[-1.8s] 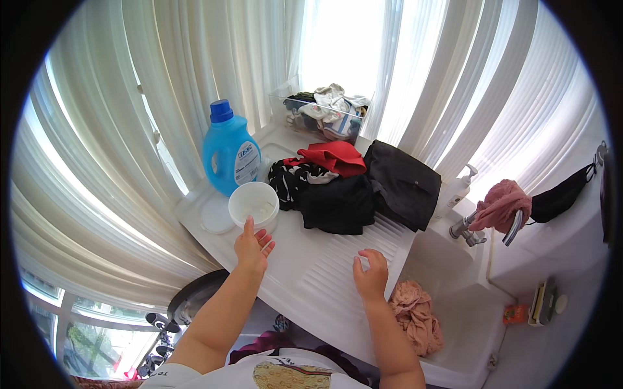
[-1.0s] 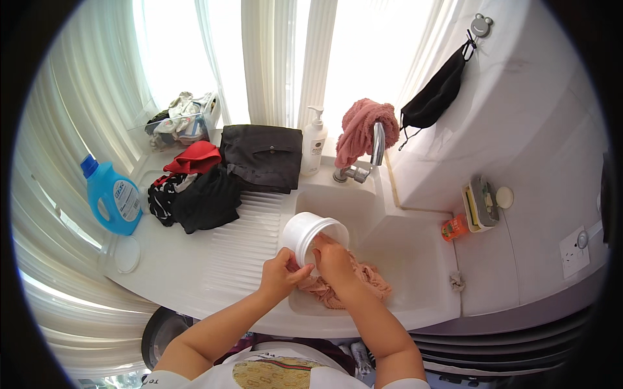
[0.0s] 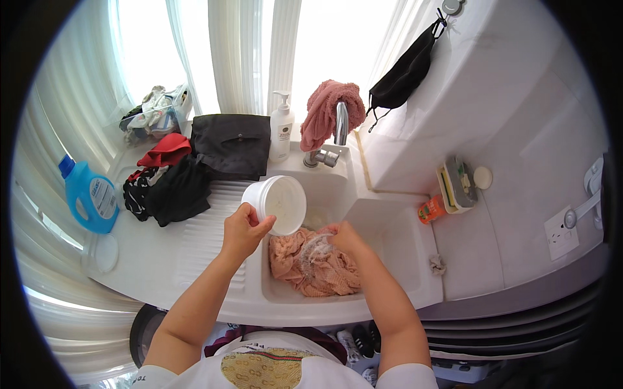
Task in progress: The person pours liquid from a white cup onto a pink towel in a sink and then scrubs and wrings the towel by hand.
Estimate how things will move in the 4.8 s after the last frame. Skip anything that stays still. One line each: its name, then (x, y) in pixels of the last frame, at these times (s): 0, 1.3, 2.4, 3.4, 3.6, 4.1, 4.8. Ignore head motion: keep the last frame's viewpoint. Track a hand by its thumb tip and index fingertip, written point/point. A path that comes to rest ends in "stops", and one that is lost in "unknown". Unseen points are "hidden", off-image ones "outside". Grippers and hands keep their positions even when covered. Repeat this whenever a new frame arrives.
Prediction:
white plastic cup: (274, 204) (154, 235) (134, 236) stops
peach-pink waffle towel: (315, 264) (307, 263) (313, 263) (329, 264) (327, 267) (330, 265) (331, 262)
left hand: (271, 218)/(253, 224) (137, 250)/(142, 257) (295, 258)/(289, 239) (299, 270)/(302, 241) (292, 261)/(288, 247) (298, 258)/(300, 245) (306, 245)/(307, 235)
right hand: (330, 244)/(321, 234) (317, 249)/(318, 244) (324, 266)/(323, 251) (327, 274)/(332, 251) (332, 266)/(335, 258) (324, 271)/(320, 248) (329, 253)/(328, 250)

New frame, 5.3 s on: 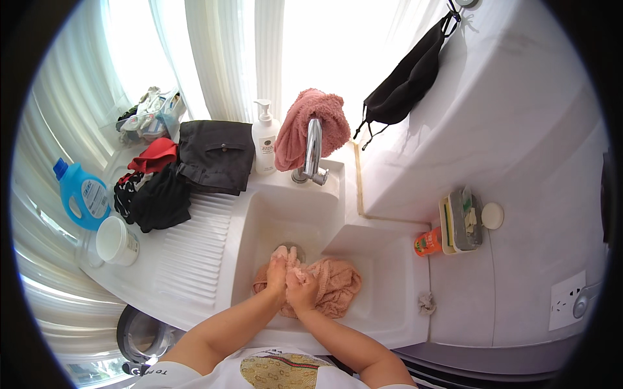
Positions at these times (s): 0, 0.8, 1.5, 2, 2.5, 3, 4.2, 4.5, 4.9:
peach-pink waffle towel: (313, 285) (308, 285) (308, 279) (314, 283) (314, 284) (306, 287) (300, 286) stops
left hand: (284, 258)/(291, 258) (294, 276)/(292, 268) (283, 253)/(287, 248) (279, 257)/(290, 260) (277, 252)/(285, 256) (288, 292)/(292, 266) (293, 258)/(298, 263) stops
right hand: (291, 273)/(297, 270) (292, 262)/(291, 268) (293, 253)/(301, 248) (298, 253)/(300, 256) (282, 261)/(282, 257) (324, 287)/(327, 260) (301, 259)/(305, 256) (299, 262)/(303, 262) (300, 260)/(302, 266)

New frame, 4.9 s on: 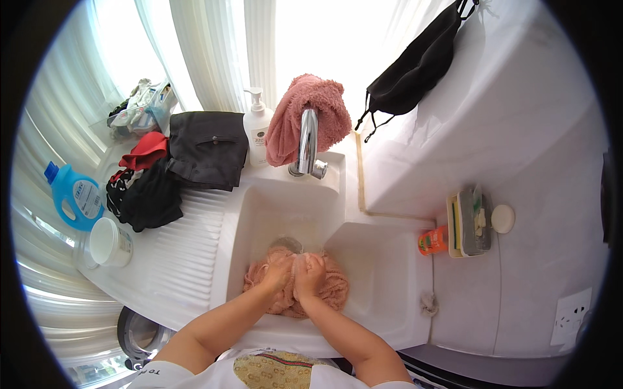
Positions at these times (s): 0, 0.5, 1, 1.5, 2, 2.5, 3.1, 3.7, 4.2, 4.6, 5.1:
peach-pink waffle towel: (296, 283) (293, 280) (295, 279) (297, 270) (298, 281) (296, 281) (293, 279) (295, 281) (301, 281) (299, 281) (290, 280)
left hand: (287, 252)/(293, 259) (277, 259)/(268, 238) (267, 253)/(268, 247) (285, 245)/(283, 223) (273, 256)/(280, 245) (275, 249)/(293, 257) (278, 249)/(292, 255) (290, 249)/(287, 250) (280, 245)/(288, 250) (277, 250)/(288, 254) (290, 292)/(283, 270)
right hand: (297, 257)/(299, 264) (319, 254)/(328, 245) (312, 263)/(302, 246) (288, 252)/(288, 230) (301, 266)/(304, 241) (296, 260)/(300, 255) (287, 253)/(291, 251) (292, 243)/(293, 247) (287, 263)/(288, 260) (283, 259)/(286, 257) (319, 257)/(310, 266)

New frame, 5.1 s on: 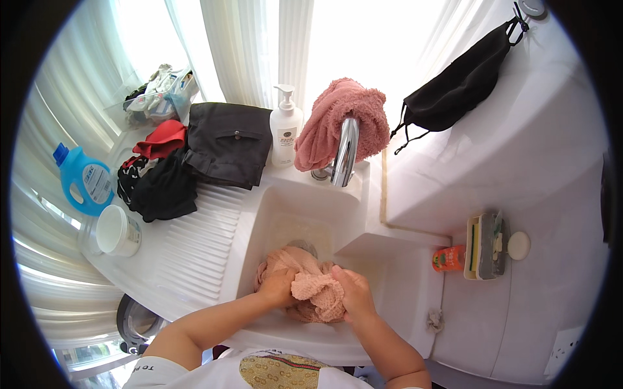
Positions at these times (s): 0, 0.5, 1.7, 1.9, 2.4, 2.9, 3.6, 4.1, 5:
peach-pink waffle towel: (305, 285) (308, 279) (319, 285) (315, 286) (322, 285) (315, 285) (350, 282) (308, 275) (312, 275)
left hand: (301, 296)/(297, 273) (294, 238)/(294, 221) (286, 242)/(300, 253) (293, 246)/(308, 255) (288, 244)/(303, 252) (302, 295)/(316, 254) (345, 298)/(342, 269) (288, 250)/(297, 242) (296, 247)/(310, 251)
right hand: (339, 266)/(328, 275) (311, 248)/(317, 237) (282, 274)/(287, 263) (303, 258)/(308, 251) (277, 266)/(282, 260) (329, 296)/(339, 272) (385, 289)/(377, 263) (309, 281)/(323, 250) (307, 249)/(316, 246)

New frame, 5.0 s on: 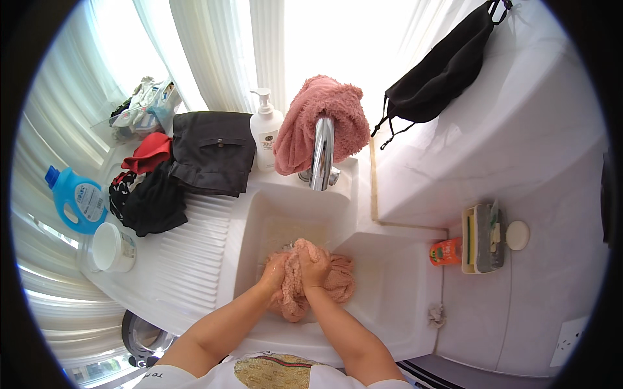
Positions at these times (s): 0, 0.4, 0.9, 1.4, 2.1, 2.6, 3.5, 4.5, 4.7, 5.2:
peach-pink waffle towel: (306, 278) (307, 279) (309, 282) (297, 283) (292, 280) (297, 280) (297, 283) (300, 278) (314, 276) (307, 285)
left hand: (287, 251)/(300, 253) (292, 248)/(299, 255) (289, 248)/(296, 252) (273, 268)/(264, 249) (278, 241)/(288, 238) (274, 245)/(293, 251) (289, 251)/(296, 255) (265, 247)/(254, 264) (274, 251)/(259, 267) (298, 291)/(287, 283)
right hand: (298, 252)/(307, 248) (302, 252)/(309, 250) (291, 262)/(293, 257) (317, 270)/(324, 256) (300, 266)/(308, 254) (273, 275)/(284, 266) (299, 254)/(299, 255) (349, 272)/(333, 256) (363, 259)/(347, 249) (332, 290)/(341, 268)

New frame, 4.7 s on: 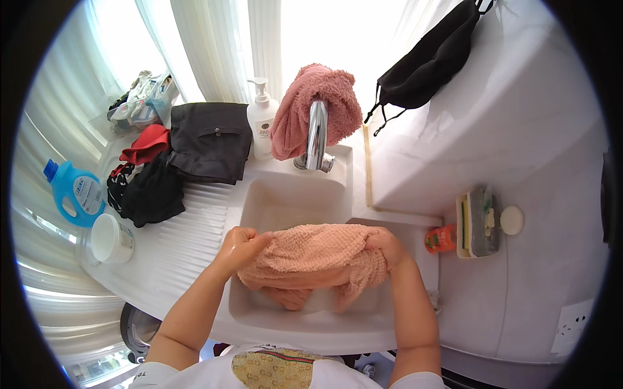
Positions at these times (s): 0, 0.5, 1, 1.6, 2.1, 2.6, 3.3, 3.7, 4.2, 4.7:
peach-pink waffle towel: (311, 263) (305, 274) (305, 264) (308, 272) (303, 274) (302, 271) (296, 268) (293, 272) (297, 270) (293, 273)
left hand: (272, 237)/(258, 253) (296, 280)/(285, 272) (285, 236)/(294, 229) (281, 239)/(297, 246) (287, 245)/(286, 242) (291, 273)/(298, 250) (286, 229)/(299, 232) (293, 245)/(306, 250) (292, 243)/(302, 249) (276, 244)/(273, 241)
right hand: (360, 246)/(344, 236) (330, 279)/(339, 257) (320, 257)/(323, 251) (293, 246)/(294, 251) (305, 247)/(313, 243) (333, 275)/(328, 259) (295, 260)/(305, 247) (291, 259)/(296, 252) (300, 249)/(303, 246) (314, 257)/(320, 244)

